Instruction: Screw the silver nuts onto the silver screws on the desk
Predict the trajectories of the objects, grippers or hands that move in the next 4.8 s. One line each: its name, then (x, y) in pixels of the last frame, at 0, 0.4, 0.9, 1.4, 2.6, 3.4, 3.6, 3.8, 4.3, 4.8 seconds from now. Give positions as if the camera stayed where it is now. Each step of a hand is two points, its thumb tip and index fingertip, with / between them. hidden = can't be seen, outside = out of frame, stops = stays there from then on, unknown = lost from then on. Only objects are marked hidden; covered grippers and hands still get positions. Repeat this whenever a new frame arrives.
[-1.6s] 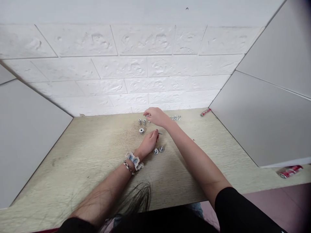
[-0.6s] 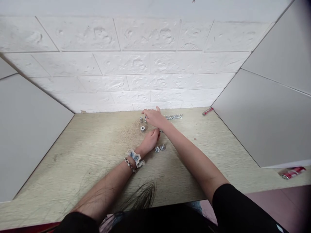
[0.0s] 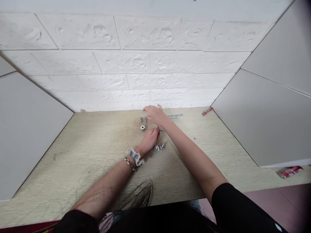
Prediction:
silver screw: (161, 130) (158, 127) (159, 126) (156, 126) hidden hidden (156, 128) (157, 129) (156, 131) (161, 132)
left hand: (158, 126)/(158, 136) (157, 124)/(159, 132) (156, 124)/(157, 131) (155, 126)/(156, 131) (160, 129)/(161, 133) (157, 128)/(161, 130) (155, 128)/(161, 131) (155, 128)/(160, 131) (155, 128)/(161, 130) (159, 129)/(162, 135)
right hand: (149, 114)/(143, 111) (159, 129)/(156, 129) (159, 129)/(156, 129) (160, 126)/(155, 125) (145, 127)/(137, 122) (155, 127)/(156, 130) (160, 136)/(161, 139) (160, 137)/(161, 139) (159, 132)/(158, 133) (144, 116)/(139, 112)

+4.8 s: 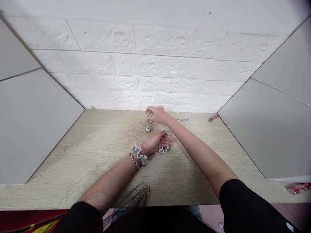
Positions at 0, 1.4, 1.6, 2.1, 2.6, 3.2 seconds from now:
left hand: (165, 131)/(168, 137) (167, 132)/(172, 137) (168, 132)/(172, 136) (167, 131)/(173, 136) (168, 132)/(173, 136) (166, 127)/(170, 129)
right hand: (151, 117)/(146, 113) (149, 124)/(147, 125) (148, 132)/(146, 128) (148, 130)/(147, 130) (148, 129)/(146, 128) (170, 126)/(166, 129)

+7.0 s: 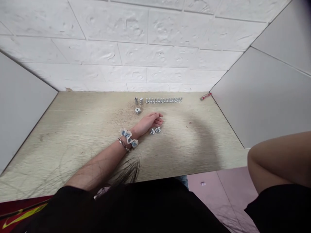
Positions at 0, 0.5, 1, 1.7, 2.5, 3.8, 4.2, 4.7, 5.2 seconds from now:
round silver nut: (158, 130) (158, 130) (158, 130) (157, 114) hidden (158, 111) (160, 112) (158, 111) (157, 110)
left hand: (159, 114)/(162, 117) (159, 114)/(163, 118) (159, 114)/(161, 117) (158, 110)/(158, 107) (161, 113)/(161, 111) (159, 113)/(160, 108) stops

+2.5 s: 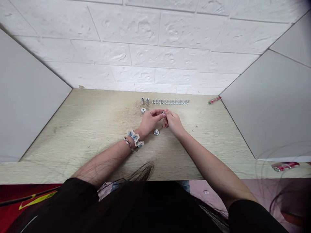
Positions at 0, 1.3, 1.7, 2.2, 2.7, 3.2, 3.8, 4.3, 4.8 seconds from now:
right hand: (164, 107)/(165, 119) (165, 108)/(162, 113) (166, 106)/(163, 115) (165, 109)/(163, 116) (162, 111)/(163, 112) (163, 117)/(160, 115) (164, 114)/(164, 115) (163, 114)/(165, 111) (166, 115)/(167, 113)

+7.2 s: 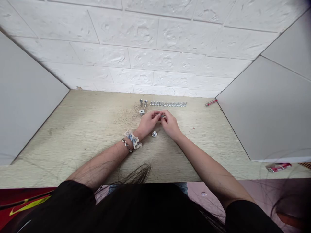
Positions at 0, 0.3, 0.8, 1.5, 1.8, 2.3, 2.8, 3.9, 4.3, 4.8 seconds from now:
right hand: (161, 118)/(158, 115) (162, 119)/(161, 113) (163, 110)/(161, 117) (161, 111)/(161, 120) (158, 115)/(159, 117) (161, 119)/(160, 116) (164, 116)/(165, 113) (159, 114)/(158, 118) (158, 116)/(158, 117) (158, 118)/(158, 115)

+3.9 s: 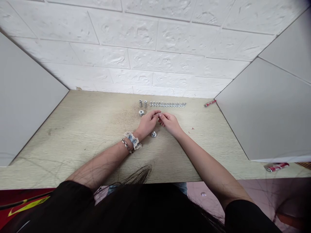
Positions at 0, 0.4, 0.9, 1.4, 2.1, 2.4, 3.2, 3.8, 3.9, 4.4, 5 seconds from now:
right hand: (158, 114)/(158, 119) (158, 116)/(157, 117) (158, 118)/(158, 116) (162, 119)/(160, 117) (161, 111)/(160, 119) (160, 112)/(160, 119) (159, 119)/(158, 116) (160, 115)/(162, 112) (161, 113)/(161, 114) (162, 111)/(160, 120) (159, 118)/(158, 115)

